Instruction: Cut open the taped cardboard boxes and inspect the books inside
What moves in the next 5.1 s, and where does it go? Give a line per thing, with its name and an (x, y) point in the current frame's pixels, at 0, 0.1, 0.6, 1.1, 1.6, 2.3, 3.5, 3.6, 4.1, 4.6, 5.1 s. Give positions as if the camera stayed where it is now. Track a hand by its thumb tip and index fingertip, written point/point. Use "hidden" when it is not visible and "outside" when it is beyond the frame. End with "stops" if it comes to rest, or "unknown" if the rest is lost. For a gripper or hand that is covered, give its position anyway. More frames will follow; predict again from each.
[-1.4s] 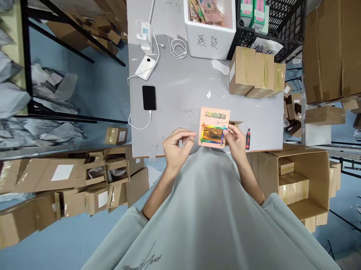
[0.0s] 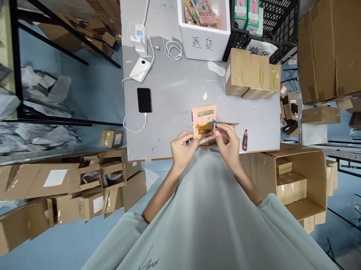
small pink book: (204, 124) (205, 122) (214, 126) (213, 130) (210, 124) (209, 131) (206, 132) (206, 134) (206, 134) (205, 134) (203, 128)
left hand: (201, 136)/(199, 142) (202, 137)/(201, 142) (204, 137)/(200, 127) (203, 137)/(201, 139) (208, 138)/(207, 138) (200, 134)/(198, 131) (198, 139)/(193, 129) (198, 139)/(192, 127) (196, 138)/(195, 139) (191, 134)/(195, 133) (196, 135)/(194, 134)
right hand: (215, 132)/(214, 125) (205, 137)/(207, 127) (219, 131)/(217, 129) (219, 133)/(217, 127) (204, 138)/(206, 132) (221, 135)/(214, 132) (222, 137)/(217, 129) (221, 138)/(219, 127) (218, 138)/(218, 139) (220, 135)/(214, 135) (215, 135)/(212, 130)

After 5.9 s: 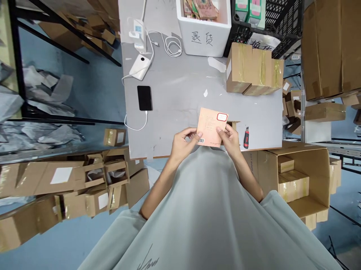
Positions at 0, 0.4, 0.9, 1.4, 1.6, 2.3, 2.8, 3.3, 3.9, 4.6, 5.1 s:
small pink book: (212, 127) (208, 124) (207, 125) (202, 79) outside outside outside hidden hidden hidden hidden
open cardboard box: (231, 128) (231, 128) (231, 128) (231, 128) (231, 128) (219, 132) (210, 131) (178, 155) (64, 244) outside (5, 242)
left hand: (202, 131)/(201, 132) (207, 133)/(211, 130) (199, 121)/(199, 120) (195, 75)/(193, 68) (184, 9)/outside (200, 134)/(197, 135) (196, 140)/(190, 136) (168, 171)/(160, 167) outside/(55, 266) outside outside
right hand: (217, 127)/(213, 124) (205, 134)/(203, 126) (215, 117)/(210, 123) (205, 74)/(206, 72) (205, 22)/(206, 23) (236, 135)/(235, 136) (225, 136)/(224, 132) (193, 153)/(192, 144) (52, 250)/(74, 217) outside outside

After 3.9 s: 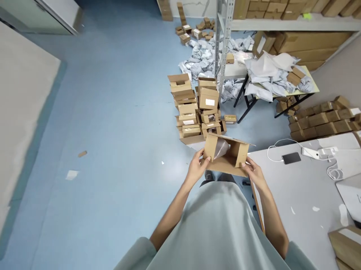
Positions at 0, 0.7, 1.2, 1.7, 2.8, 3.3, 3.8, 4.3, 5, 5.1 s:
open cardboard box: (226, 154) (198, 107) (185, 100) (184, 97) (184, 97) hidden hidden hidden hidden hidden
left hand: (209, 157)/(206, 148) (186, 103)/(183, 103) (175, 95)/(173, 95) (173, 103)/(171, 103) (230, 160)/(229, 161) (281, 251)/(272, 242) outside outside outside outside
right hand: (242, 163)/(240, 156) (210, 97)/(209, 98) (191, 87)/(193, 89) (194, 95)/(197, 98) (239, 159)/(237, 155) (291, 258)/(282, 238) outside outside outside outside

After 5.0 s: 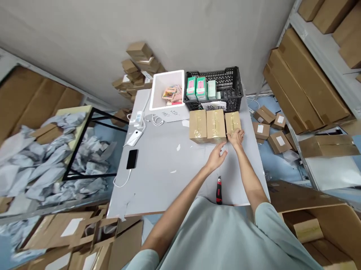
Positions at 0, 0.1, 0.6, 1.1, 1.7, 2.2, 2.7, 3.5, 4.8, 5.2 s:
small taped cardboard box: (233, 124) (233, 124) (241, 148) (165, 195) (94, 239) (171, 195) (188, 192) (181, 195) (176, 186) (175, 183)
left hand: (226, 150)/(227, 143) (224, 152)/(225, 145) (208, 176)/(210, 169) (146, 197)/(143, 188) (84, 254)/(79, 250) (161, 202)/(160, 196) (174, 202)/(174, 196) (170, 209)/(171, 200) (162, 198)/(166, 192) (159, 194)/(163, 186)
right hand: (228, 134)/(235, 130) (227, 134)/(236, 130) (236, 157)/(246, 153) (168, 208)/(175, 193) (113, 239)/(106, 227) (181, 208)/(180, 194) (199, 204)/(203, 189) (188, 199)/(195, 198) (189, 193)/(188, 189) (189, 188)/(191, 181)

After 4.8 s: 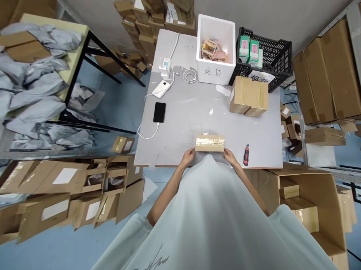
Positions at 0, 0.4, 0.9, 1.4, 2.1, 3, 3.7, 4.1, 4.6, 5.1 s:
small taped cardboard box: (210, 144) (211, 141) (210, 141) (210, 139) (211, 143) (212, 143) (220, 144) (222, 143) (216, 141) (222, 141)
left hand: (196, 152)/(198, 148) (195, 148)/(197, 142) (197, 151)/(196, 145) (194, 148)/(194, 141) (197, 147)/(195, 140) (197, 150)/(197, 146) (209, 147)/(206, 145) (213, 147)/(212, 147) (208, 148)/(209, 145) (210, 147)/(208, 144)
right hand: (221, 152)/(219, 149) (225, 146)/(224, 142) (223, 150)/(222, 147) (225, 148)/(223, 144) (227, 147)/(226, 144) (223, 153)/(224, 151) (232, 148)/(231, 150) (222, 145)/(226, 142) (219, 145)/(223, 141) (235, 144)/(235, 140)

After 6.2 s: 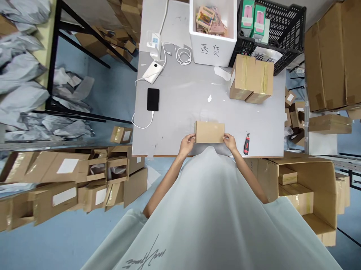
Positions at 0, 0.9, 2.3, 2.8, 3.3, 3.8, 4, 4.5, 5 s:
small taped cardboard box: (210, 133) (228, 132) (208, 128) (206, 138) stops
taped cardboard box: (243, 76) (243, 76) (243, 76) (243, 76) (243, 76) (243, 76) (243, 76) (251, 81) (258, 78)
taped cardboard box: (262, 81) (262, 81) (262, 81) (262, 81) (262, 81) (262, 81) (262, 81) (270, 84) (279, 81)
left hand: (194, 137)/(196, 135) (218, 138)/(218, 137) (192, 137)/(194, 130) (188, 142)/(192, 139) (191, 126)/(194, 123) (209, 112)/(209, 111) (227, 93)/(222, 90) (240, 92)/(235, 85) (248, 95)/(240, 89)
right hand: (223, 137)/(221, 135) (231, 137)/(234, 132) (220, 141)/(219, 138) (217, 148)/(217, 144) (232, 138)/(233, 135) (251, 119)/(252, 116) (260, 98)/(264, 98) (265, 97)/(263, 99) unknown

